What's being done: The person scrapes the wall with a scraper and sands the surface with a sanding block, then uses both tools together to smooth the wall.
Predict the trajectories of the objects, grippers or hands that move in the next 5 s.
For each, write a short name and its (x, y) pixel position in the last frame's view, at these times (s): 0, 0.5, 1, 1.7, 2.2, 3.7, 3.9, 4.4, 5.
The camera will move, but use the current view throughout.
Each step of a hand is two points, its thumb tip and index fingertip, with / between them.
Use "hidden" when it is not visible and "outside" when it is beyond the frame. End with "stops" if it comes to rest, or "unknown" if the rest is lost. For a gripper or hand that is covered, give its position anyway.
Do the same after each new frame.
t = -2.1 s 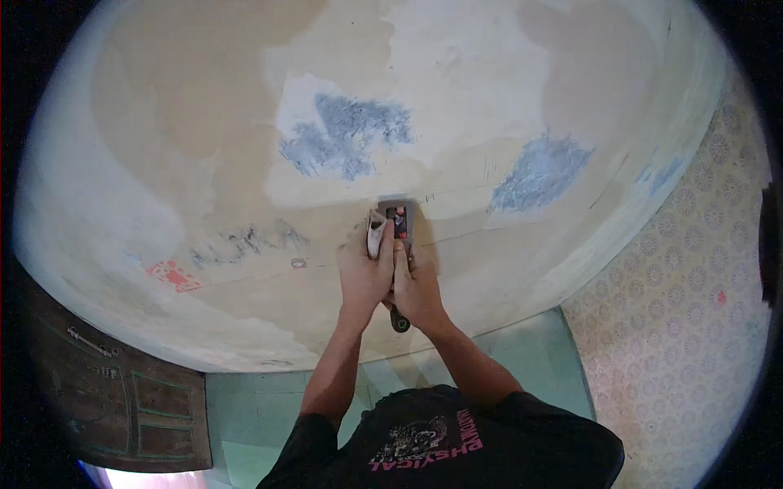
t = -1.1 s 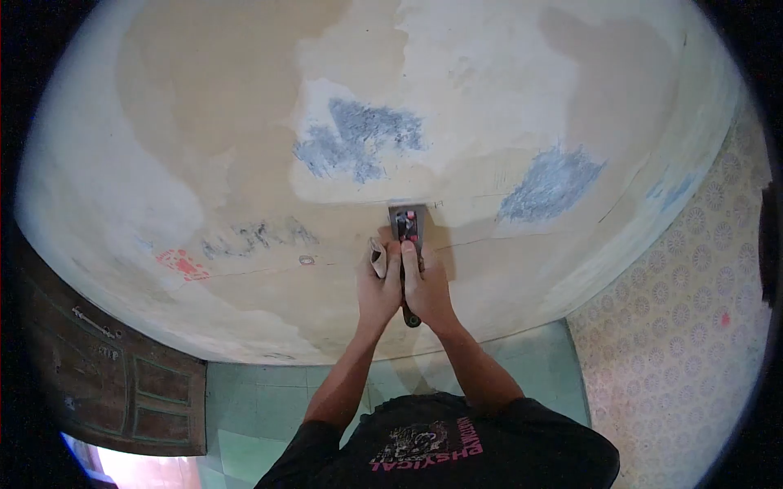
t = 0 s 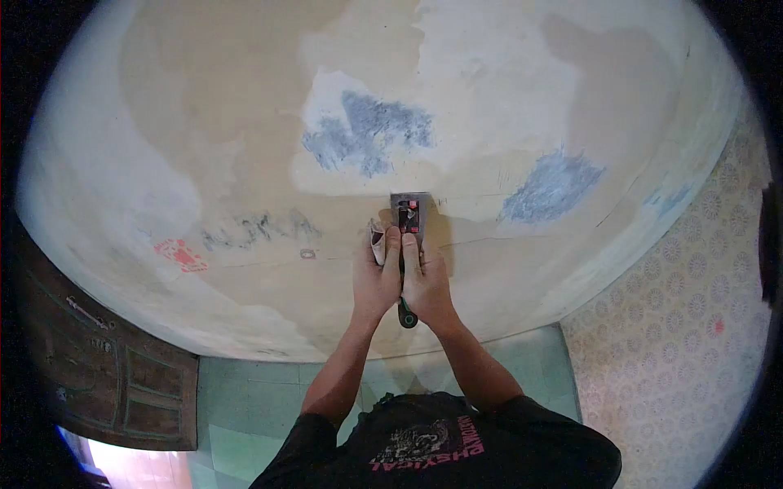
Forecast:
metal scraper with green and black handle: (409, 236) (408, 231) (415, 233) (415, 214) (413, 226) (418, 229) (419, 230) (422, 240) (421, 236)
folded whitish sandpaper: (378, 242) (378, 234) (385, 236) (383, 214) (384, 231) (389, 227) (390, 226) (386, 236) (384, 230)
left hand: (396, 232)/(398, 238) (396, 225)/(396, 228) (402, 225)/(401, 226) (405, 207)/(405, 205) (399, 219)/(397, 221) (403, 217)/(403, 219) (404, 220)/(406, 219) (406, 225)/(406, 231) (404, 219)/(406, 228)
right hand: (407, 240)/(396, 249) (406, 231)/(394, 247) (416, 232)/(400, 242) (416, 213)/(405, 221) (411, 228)/(403, 229) (418, 230)/(402, 245) (421, 231)/(405, 246) (421, 253)/(409, 264) (419, 252)/(408, 250)

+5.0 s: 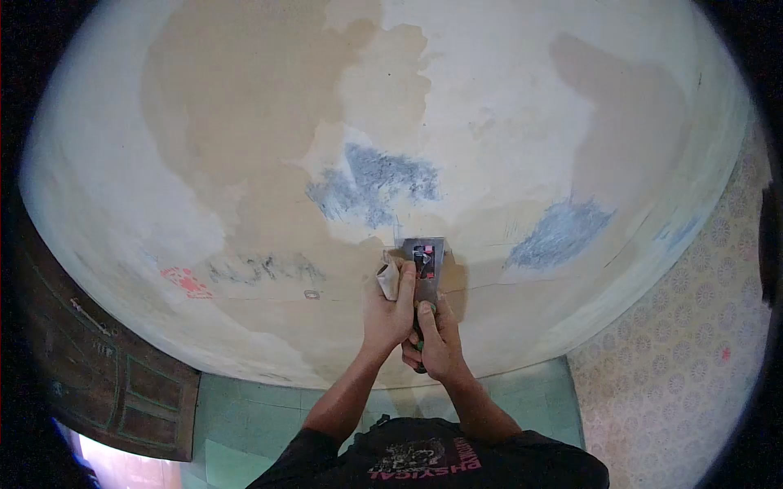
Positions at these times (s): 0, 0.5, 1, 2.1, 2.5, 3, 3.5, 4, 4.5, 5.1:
metal scraper with green and black handle: (425, 286) (425, 275) (430, 284) (425, 309) (414, 272) (415, 284) (418, 271) (423, 274) (427, 283) (422, 283)
folded whitish sandpaper: (388, 279) (383, 261) (392, 291) (386, 309) (372, 264) (379, 278) (381, 261) (387, 263) (390, 274) (383, 272)
left hand: (408, 269)/(410, 277) (411, 249)/(413, 262) (413, 271)/(413, 274) (409, 295)/(413, 307) (399, 257)/(400, 263) (401, 255)/(402, 258) (405, 253)/(410, 261) (408, 256)/(411, 264) (411, 264)/(414, 274) (406, 263)/(407, 273)
right hand: (422, 303)/(412, 299) (422, 290)/(409, 284) (426, 297)/(414, 305) (425, 321)/(412, 327) (413, 282)/(399, 291) (412, 288)/(398, 294) (417, 283)/(403, 292) (420, 286)/(405, 287) (423, 293)/(410, 296) (418, 298)/(406, 300)

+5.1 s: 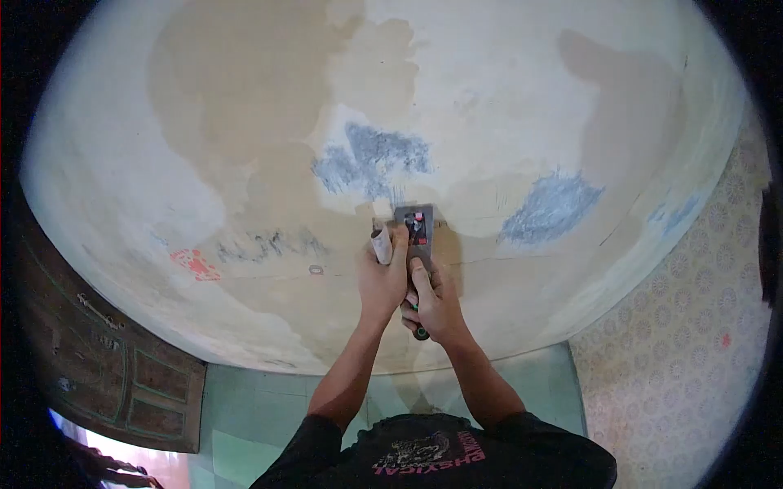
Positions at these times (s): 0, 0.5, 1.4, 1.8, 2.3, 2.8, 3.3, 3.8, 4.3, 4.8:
metal scraper with green and black handle: (418, 253) (417, 237) (414, 228) (417, 238) (419, 223) (419, 301) (403, 401) (383, 400) (422, 397) (442, 334)
folded whitish sandpaper: (382, 243) (378, 213) (374, 206) (379, 217) (378, 194) (376, 284) (341, 382) (342, 379) (333, 369) (387, 353)
left hand: (403, 234)/(405, 245) (400, 207)/(397, 221) (397, 194)/(398, 210) (402, 203)/(398, 214) (404, 187)/(396, 200) (406, 276)/(399, 284) (350, 379)/(355, 385) (364, 377)/(360, 388) (348, 366)/(349, 376) (400, 346)/(404, 339)
right hand: (414, 266)/(403, 269) (414, 243)/(401, 247) (409, 236)/(399, 249) (411, 239)/(400, 242) (415, 227)/(403, 227) (410, 311)/(409, 317) (401, 413)/(405, 405) (377, 406)/(384, 409) (419, 398)/(416, 410) (441, 357)/(452, 339)

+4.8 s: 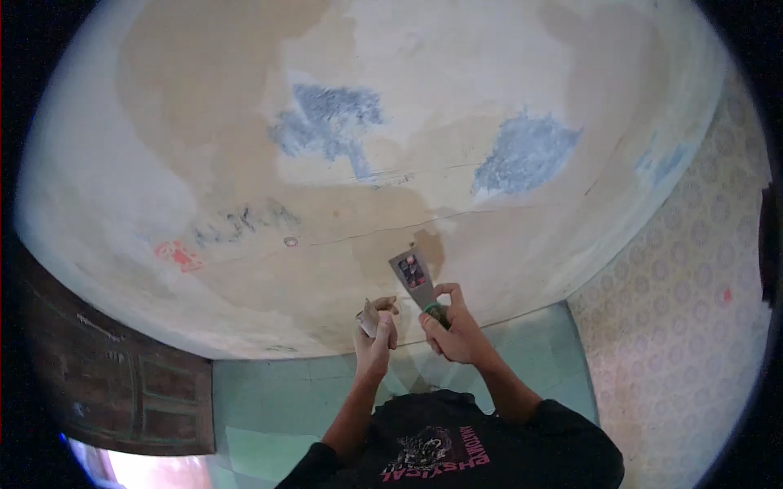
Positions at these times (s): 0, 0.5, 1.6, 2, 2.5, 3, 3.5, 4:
metal scraper with green and black handle: (422, 293) (392, 276) (385, 222) (383, 221) (384, 220) (383, 217) (381, 213) (378, 207)
folded whitish sandpaper: (368, 319) (353, 280) (359, 231) (358, 228) (360, 227) (359, 224) (358, 221) (356, 216)
left hand: (380, 310)/(385, 303) (379, 275)/(377, 279) (378, 219)/(386, 217) (373, 213)/(386, 222) (374, 215)/(387, 227) (374, 210)/(385, 227) (372, 206)/(380, 225) (370, 199)/(376, 221)
right hand: (423, 318)/(434, 298) (396, 322)/(406, 288) (390, 264)/(401, 227) (387, 258)/(398, 221) (388, 262)/(398, 224) (388, 262)/(401, 224) (386, 258)/(399, 220) (380, 251)/(396, 210)

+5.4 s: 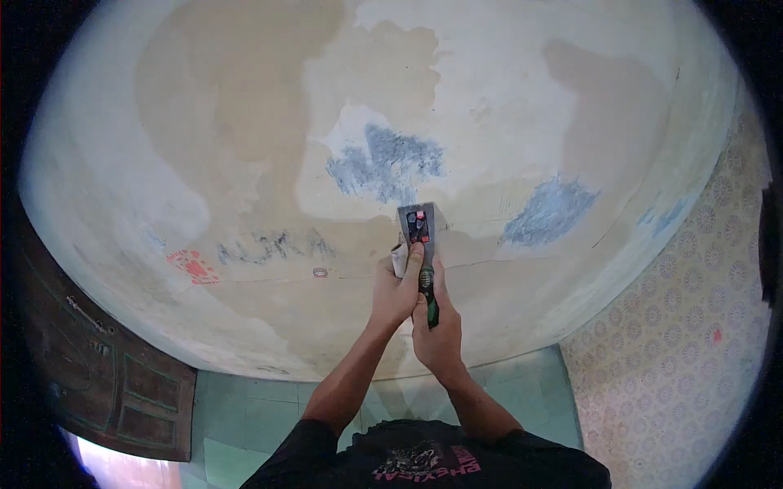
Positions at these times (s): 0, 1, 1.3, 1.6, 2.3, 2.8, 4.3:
metal scraper with green and black handle: (423, 256) (432, 260) (433, 256) (429, 263) (433, 234) (425, 235) (421, 234)
folded whitish sandpaper: (399, 258) (406, 255) (409, 251) (407, 256) (404, 229) (397, 233) (387, 226)
left hand: (417, 244)/(425, 258) (427, 247)/(431, 253) (430, 241)/(432, 255) (427, 247)/(427, 263) (433, 213)/(434, 222) (423, 220)/(424, 225) (413, 207)/(420, 216)
right hand: (424, 297)/(441, 257) (430, 300)/(452, 263) (430, 295)/(449, 258) (426, 300)/(445, 265) (429, 282)/(450, 245) (421, 277)/(444, 239) (414, 280)/(440, 236)

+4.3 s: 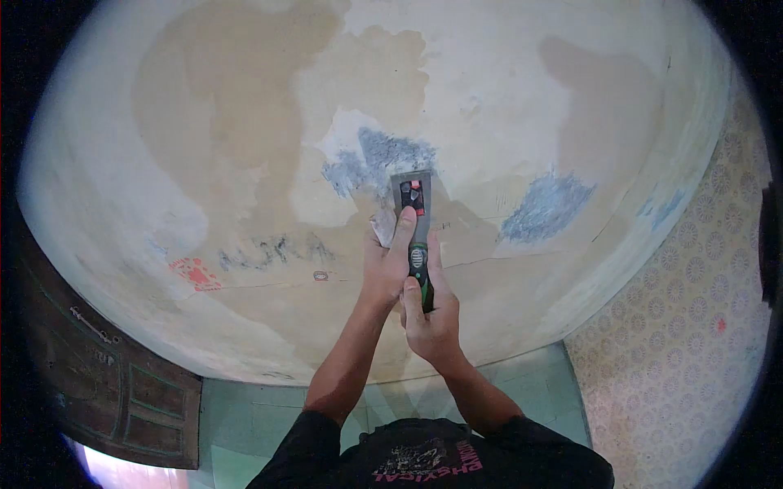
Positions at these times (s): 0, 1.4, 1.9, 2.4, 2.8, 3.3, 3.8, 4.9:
metal scraper with green and black handle: (417, 233) (419, 235) (419, 233) (417, 227) (415, 233) (414, 235) (411, 233) (422, 251)
folded whitish sandpaper: (383, 227) (388, 228) (387, 226) (386, 219) (384, 227) (383, 230) (381, 226) (395, 245)
left hand: (408, 207)/(415, 216) (411, 211)/(421, 221) (412, 208)/(422, 221) (410, 208)/(418, 212) (407, 209)/(415, 212) (406, 217)/(416, 225) (404, 212)/(415, 222) (421, 226)/(421, 230)

